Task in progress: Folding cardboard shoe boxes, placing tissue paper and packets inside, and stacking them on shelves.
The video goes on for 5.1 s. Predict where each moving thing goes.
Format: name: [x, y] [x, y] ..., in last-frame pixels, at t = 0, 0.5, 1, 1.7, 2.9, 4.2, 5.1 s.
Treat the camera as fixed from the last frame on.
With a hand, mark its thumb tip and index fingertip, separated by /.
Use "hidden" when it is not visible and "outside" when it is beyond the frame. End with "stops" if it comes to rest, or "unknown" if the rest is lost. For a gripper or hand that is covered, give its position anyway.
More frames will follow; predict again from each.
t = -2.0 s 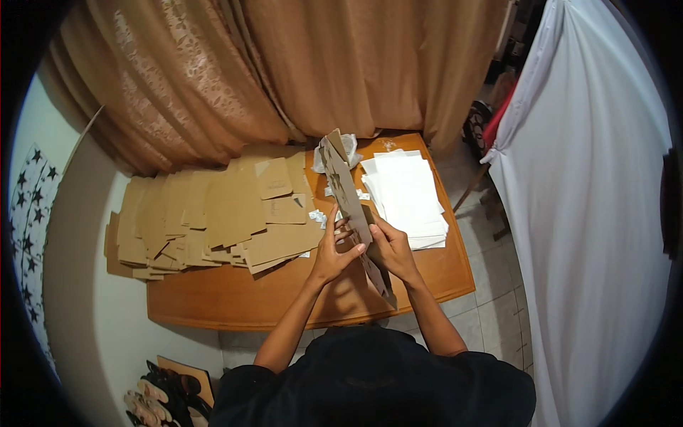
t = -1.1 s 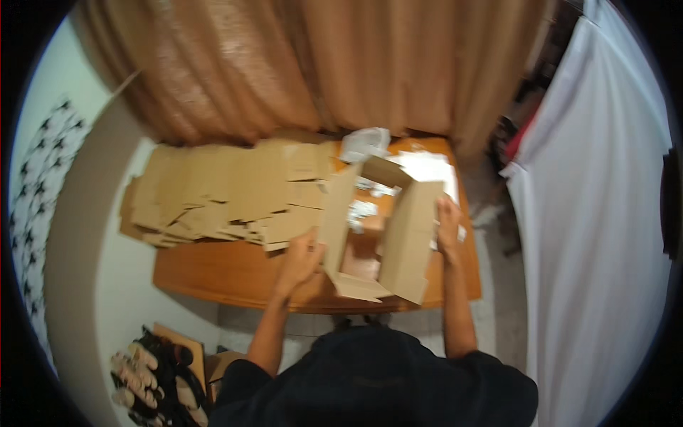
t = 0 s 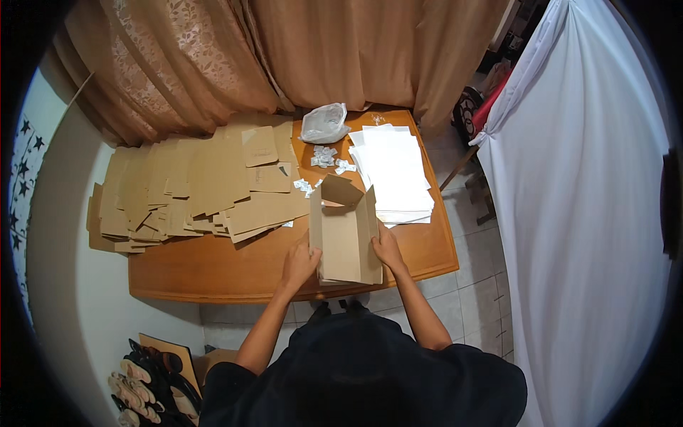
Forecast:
star-patterned cardboard shoe box: [345, 235] [356, 230] [353, 223] [344, 227] [351, 231] [363, 244] [362, 244]
left hand: [317, 248]/[314, 234] [349, 250]/[339, 220] [338, 255]/[338, 219] [337, 264]/[344, 232] [338, 251]/[323, 236] [342, 259]/[335, 239] [342, 259]/[336, 243]
right hand: [373, 238]/[374, 218] [386, 233]/[386, 220] [381, 225]/[383, 208] [346, 240]/[353, 214] [355, 240]/[355, 208] [359, 245]/[343, 228] [356, 243]/[345, 233]

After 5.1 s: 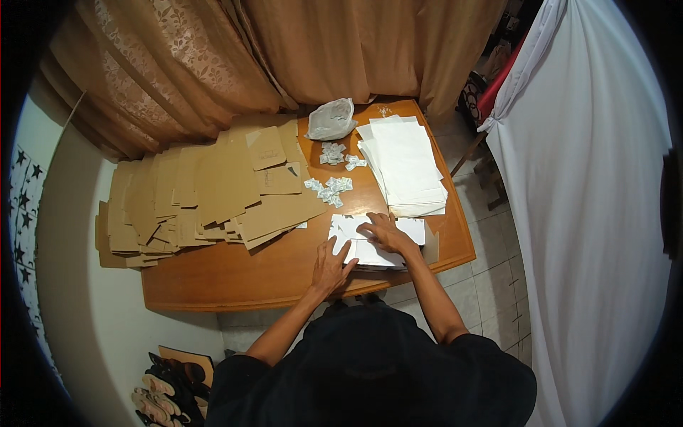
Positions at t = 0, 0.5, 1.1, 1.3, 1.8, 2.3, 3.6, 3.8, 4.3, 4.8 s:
left hand: [356, 261]/[349, 244] [359, 262]/[349, 243] [363, 262]/[348, 238] [364, 262]/[348, 237] [379, 267]/[372, 231] [375, 268]/[372, 235] [358, 266]/[353, 242] [356, 269]/[352, 245] [355, 266]/[353, 243] [358, 263]/[351, 236]
right hand: [371, 242]/[358, 233] [372, 241]/[362, 234] [396, 231]/[386, 215] [427, 233]/[440, 212] [402, 250]/[404, 234] [397, 259]/[401, 244] [386, 250]/[391, 236] [371, 243]/[371, 229] stops

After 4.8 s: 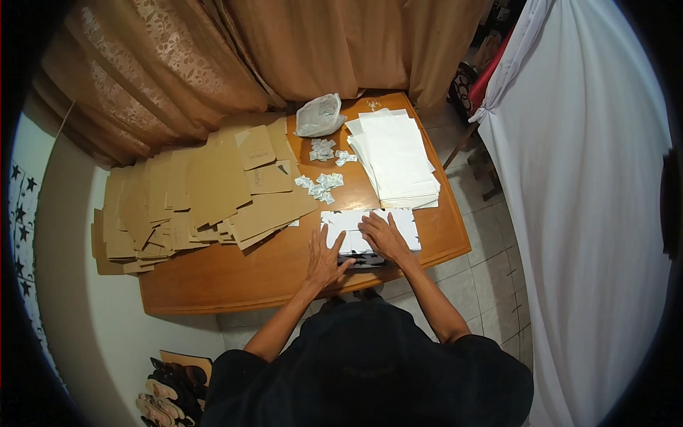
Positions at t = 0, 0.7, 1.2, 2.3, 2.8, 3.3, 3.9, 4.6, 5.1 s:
star-patterned cardboard shoe box: [369, 235] [365, 211] [343, 168] [344, 232] [344, 231] [341, 226] [342, 221] [340, 225] [336, 215]
left hand: [351, 260]/[343, 233] [335, 231]/[323, 216] [327, 223]/[333, 218] [316, 260]/[299, 247] [311, 260]/[306, 262] [298, 232]/[290, 211] [303, 223]/[294, 207] [310, 263]/[303, 245] [331, 242]/[327, 229]
right hand: [366, 237]/[363, 227] [377, 242]/[376, 251] [366, 225]/[354, 227] [385, 239]/[392, 221] [374, 247]/[387, 245] [380, 222]/[386, 198] [373, 222]/[385, 195] [375, 244]/[386, 222] [398, 238]/[406, 222]

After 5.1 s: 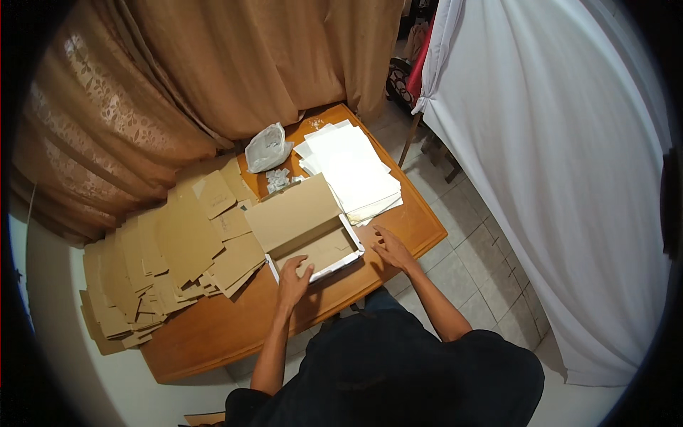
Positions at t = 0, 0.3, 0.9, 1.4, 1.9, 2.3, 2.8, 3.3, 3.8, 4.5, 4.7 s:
white tissue paper sheet: [353, 169] [353, 169] [351, 163] [347, 168] [376, 161] [354, 216] [316, 262] [312, 257] [312, 251] stops
left hand: [309, 268]/[302, 256] [352, 242]/[347, 236] [348, 203]/[337, 201] [351, 207]/[340, 204] [359, 202]/[354, 199] [282, 214]/[272, 215] [264, 271]/[265, 273] [268, 271]/[266, 271] [267, 264]/[266, 265] [306, 271]/[295, 253] [306, 274]/[293, 259]
right hand: [372, 245]/[376, 228] [385, 226]/[385, 213] [381, 179]/[381, 169] [379, 181]/[378, 177] [398, 172]/[398, 169] [407, 198]/[403, 195] [346, 201]/[348, 203] [358, 228]/[361, 223] [361, 225]/[364, 222] [329, 248]/[326, 233] [325, 249]/[318, 236]

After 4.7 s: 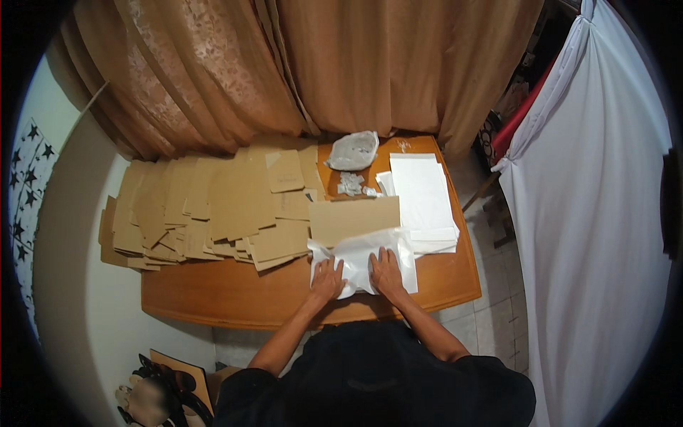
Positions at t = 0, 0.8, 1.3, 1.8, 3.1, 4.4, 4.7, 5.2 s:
star-patterned cardboard shoe box: [354, 217] [354, 217] [354, 217] [354, 217] [354, 217] [330, 274] [316, 276] [313, 275]
white tissue paper sheet: [361, 263] [360, 274] [361, 278] [361, 279] [360, 283] [322, 291] stops
left hand: [347, 283]/[341, 264] [347, 290]/[343, 269] [342, 284]/[343, 272] [342, 292]/[346, 272] [344, 297]/[336, 281] [296, 299]/[291, 293] [285, 303]/[279, 298] [367, 266]/[361, 259]
right hand: [375, 268]/[374, 253] [370, 279]/[374, 256] [374, 283]/[373, 266] [385, 276]/[376, 260] [384, 276]/[382, 265] [376, 275]/[379, 269] [363, 280]/[365, 269] [384, 263]/[385, 258]

